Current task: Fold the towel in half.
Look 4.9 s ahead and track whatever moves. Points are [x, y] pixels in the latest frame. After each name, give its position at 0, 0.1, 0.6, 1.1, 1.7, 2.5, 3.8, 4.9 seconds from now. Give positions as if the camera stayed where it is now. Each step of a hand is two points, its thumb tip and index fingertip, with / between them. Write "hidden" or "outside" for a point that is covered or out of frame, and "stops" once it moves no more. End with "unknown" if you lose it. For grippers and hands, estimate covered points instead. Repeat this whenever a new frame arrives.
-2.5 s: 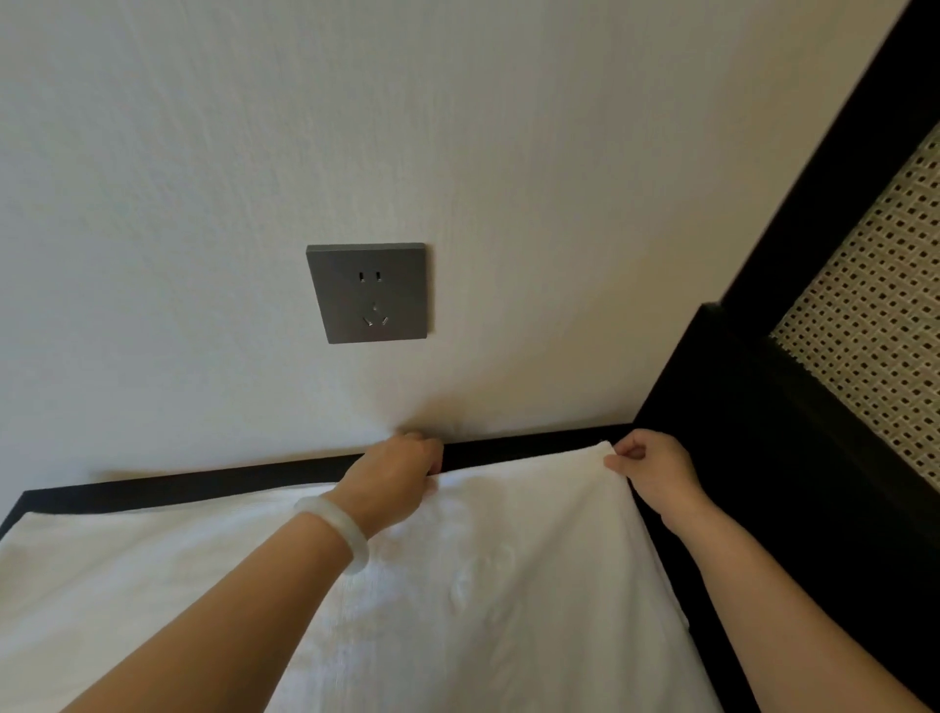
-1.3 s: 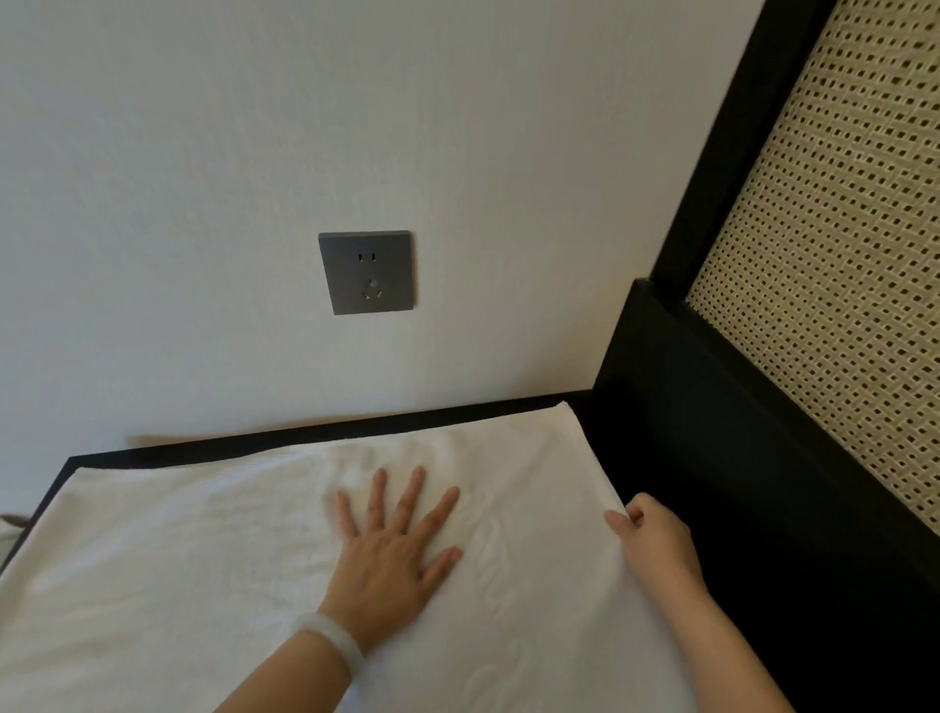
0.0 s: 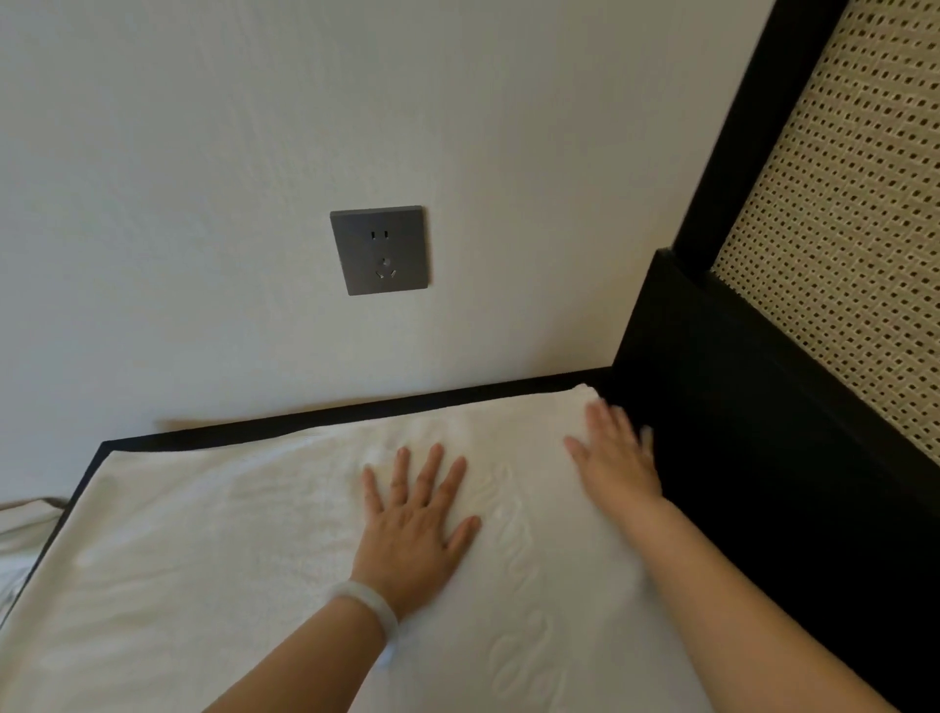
white towel with embossed logo: [345, 581] [345, 583] [343, 588] [345, 615] [337, 626] [361, 603] [325, 541] [362, 559]
left hand: [472, 516]/[456, 468] [473, 516]/[459, 458] [562, 644]/[560, 577] [575, 652]/[571, 583] [574, 655]/[569, 583] [441, 615]/[439, 554] [121, 477]/[107, 451] [386, 493]/[376, 461]
right hand: [569, 435]/[592, 403] [580, 437]/[611, 403] [737, 639]/[724, 608] [746, 702]/[757, 683] [654, 664]/[653, 607] [448, 572]/[445, 527] [317, 462]/[338, 449] [458, 429]/[472, 395]

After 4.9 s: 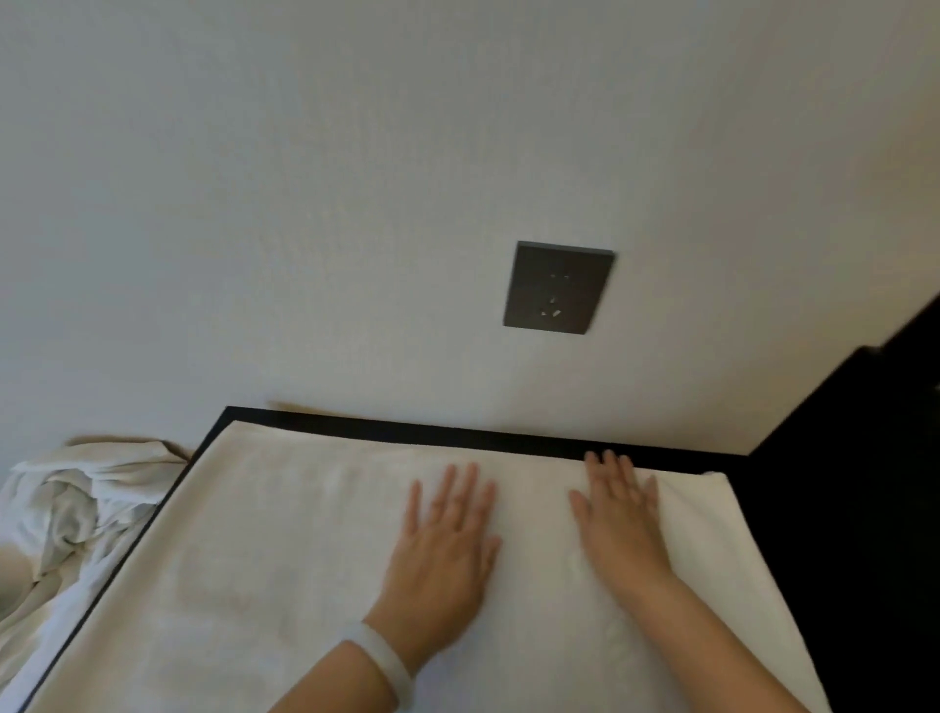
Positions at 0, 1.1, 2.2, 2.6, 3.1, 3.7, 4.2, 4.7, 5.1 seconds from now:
white towel with embossed logo: [448, 603] [442, 621] [432, 680] [431, 694] [452, 688] outside [319, 688] [341, 685] [336, 689]
left hand: [488, 540]/[477, 498] [549, 561]/[541, 506] outside/[577, 700] outside outside/[470, 619] [362, 655]/[374, 614] outside [441, 701]/[453, 618] [466, 702]/[457, 599]
right hand: [576, 490]/[587, 451] [756, 607]/[804, 576] outside outside outside outside/[400, 658] [366, 572]/[432, 506] [493, 561]/[513, 504] outside/[518, 627]

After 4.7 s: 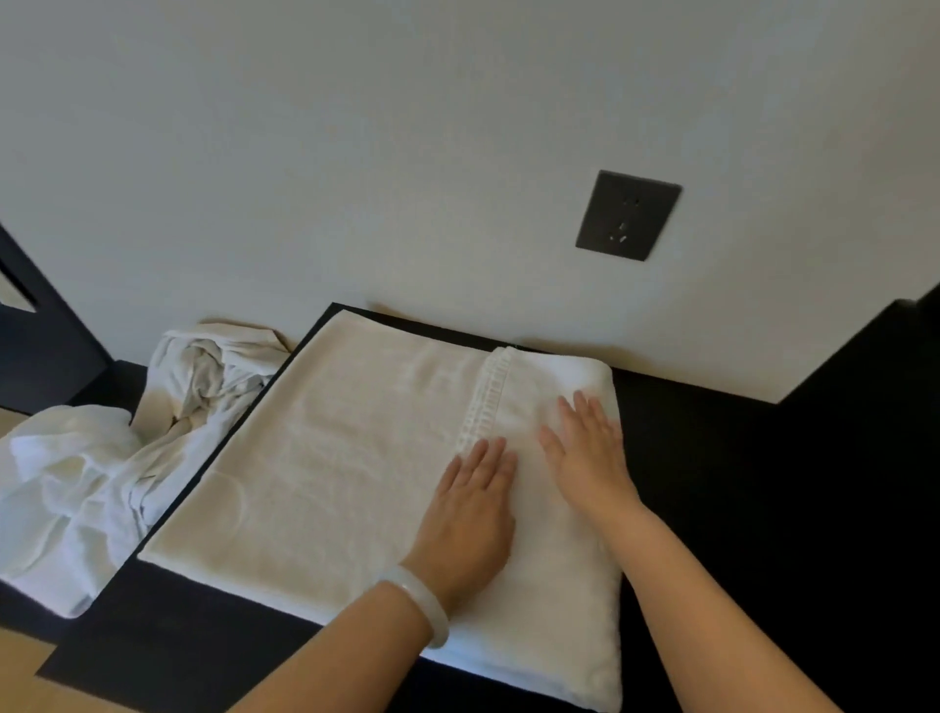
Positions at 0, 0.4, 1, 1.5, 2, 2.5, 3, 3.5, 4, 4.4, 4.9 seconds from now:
white towel with embossed logo: [419, 492] [422, 481] [418, 483] [415, 484] [414, 472] [435, 446] [431, 452] [432, 447] [425, 454] [418, 461] [424, 476]
left hand: [495, 505]/[506, 465] [515, 503]/[512, 446] [500, 521]/[492, 457] [501, 530]/[495, 464] [544, 428]/[535, 381] [542, 422]/[538, 384] [538, 422]/[534, 388] [541, 418]/[529, 379] [540, 410]/[531, 369] [537, 410]/[530, 370] [545, 502]/[545, 446]
right hand: [542, 429]/[562, 396] [535, 524]/[558, 475] [556, 581]/[572, 507] [552, 524]/[581, 462] [561, 445]/[591, 402] [596, 356]/[579, 364] [596, 366]/[611, 381] [564, 382]/[600, 364] [578, 392]/[617, 372] [619, 462]/[661, 436] [570, 503]/[592, 454]

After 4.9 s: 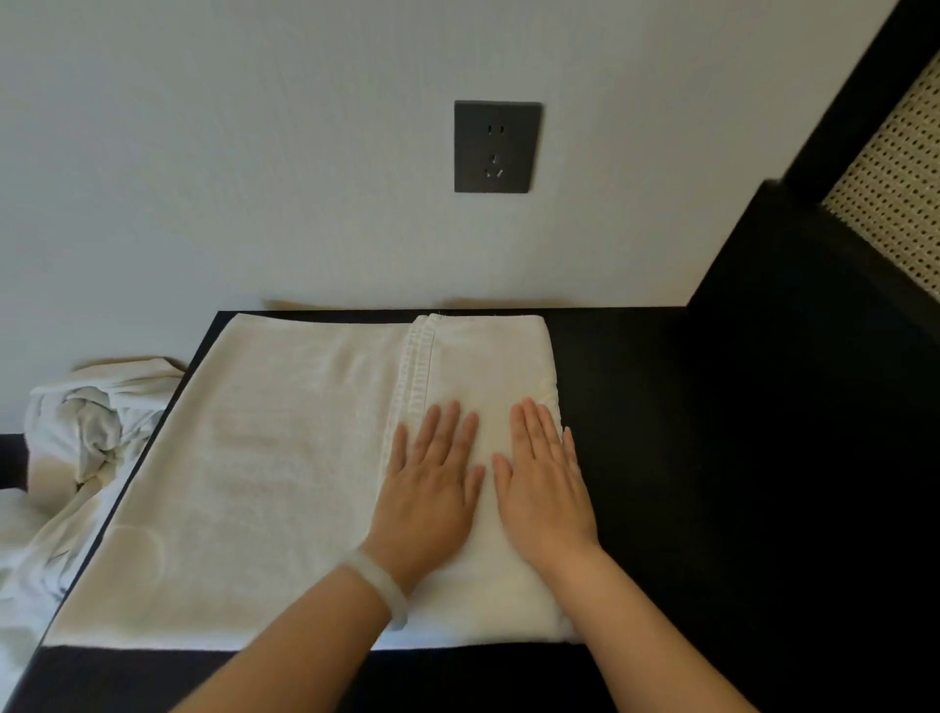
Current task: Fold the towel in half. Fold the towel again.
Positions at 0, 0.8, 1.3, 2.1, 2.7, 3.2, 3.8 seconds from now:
white towel with embossed logo: [352, 470] [344, 472] [343, 476] [362, 481] [467, 473] [430, 473] [366, 522]
left hand: [480, 462]/[473, 405] [450, 468]/[452, 415] [230, 456]/[231, 411] [223, 401]/[256, 390] [517, 420]/[529, 403] [422, 472]/[420, 424] [267, 444]/[271, 414]
right hand: [505, 455]/[521, 401] [476, 501]/[522, 459] [362, 469]/[405, 410] [419, 432]/[426, 402] [539, 466]/[575, 446] [487, 440]/[507, 399] [469, 429]/[471, 419]

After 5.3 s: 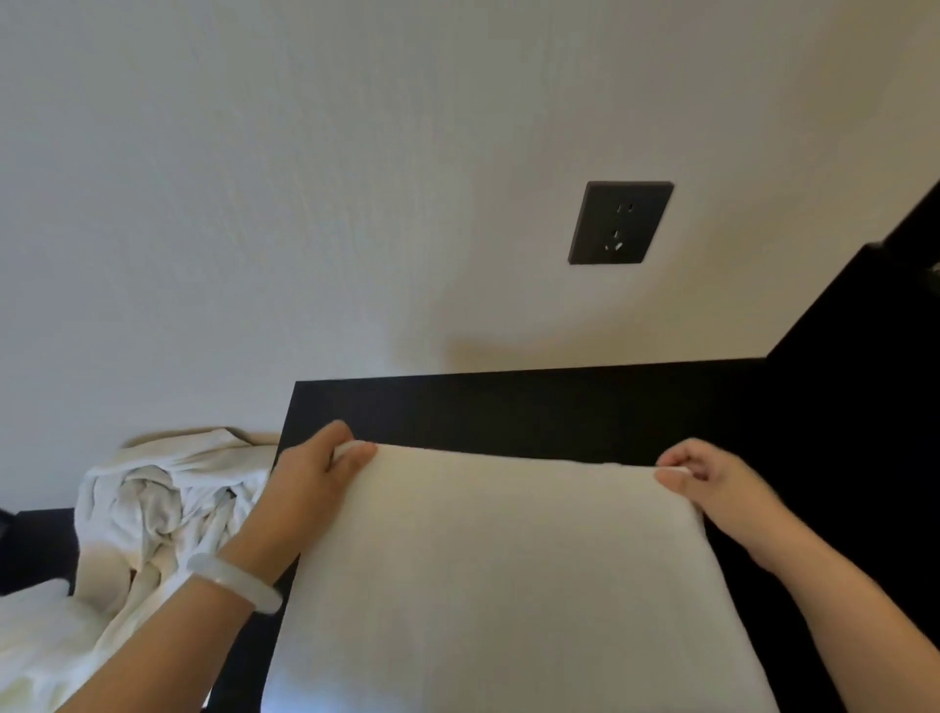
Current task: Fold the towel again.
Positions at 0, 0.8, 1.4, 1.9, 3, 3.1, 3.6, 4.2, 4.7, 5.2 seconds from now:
left hand: [366, 445]/[349, 469] [488, 544]/[477, 500] [412, 504]/[388, 460] [442, 611]/[429, 545] [502, 641]/[489, 566] [491, 645]/[483, 574] [485, 572]/[477, 518] [474, 520]/[468, 472] [447, 496]/[424, 464] [671, 567]/[679, 505]
right hand: [654, 475]/[654, 474] [591, 514]/[599, 478] [619, 501]/[633, 461] [602, 596]/[628, 527] [542, 618]/[550, 563] [539, 646]/[542, 585] [529, 562]/[527, 509] [489, 504]/[491, 475] [640, 483]/[651, 440] [718, 600]/[706, 639]

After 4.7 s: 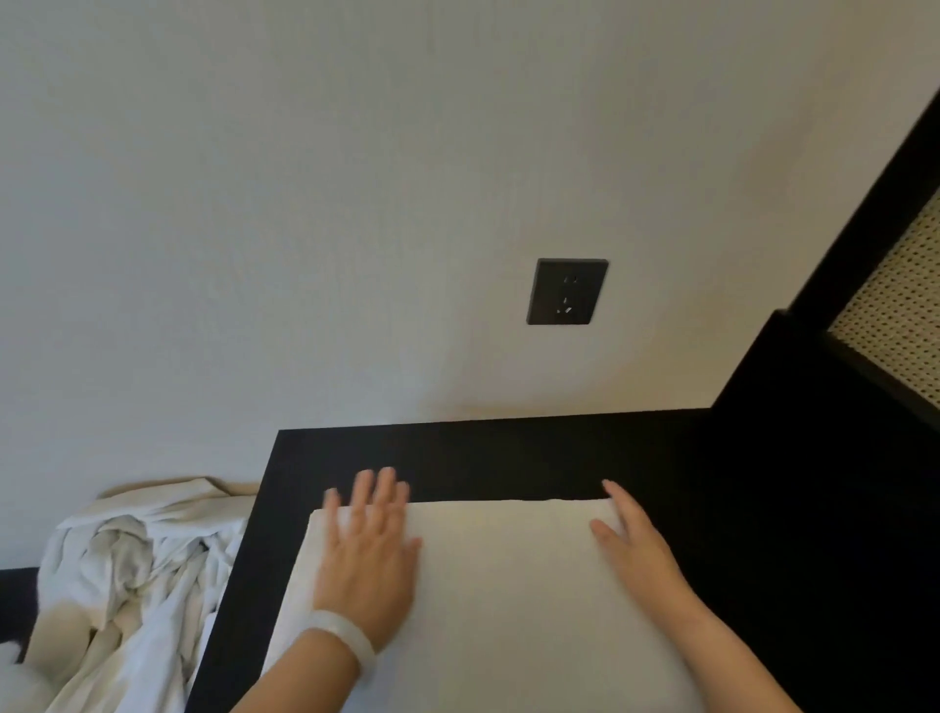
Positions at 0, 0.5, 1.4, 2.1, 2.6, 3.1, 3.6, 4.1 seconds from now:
left hand: [417, 532]/[397, 505] [622, 596]/[629, 539] [452, 570]/[447, 540] [293, 659]/[280, 652] outside outside [317, 705]/[287, 671] [408, 648]/[396, 593]
right hand: [595, 519]/[605, 480] [664, 627]/[657, 667] [603, 534]/[608, 506] [291, 585]/[289, 534] [295, 584]/[291, 533] [300, 583]/[294, 535] [319, 553]/[315, 511] [582, 602]/[605, 540]

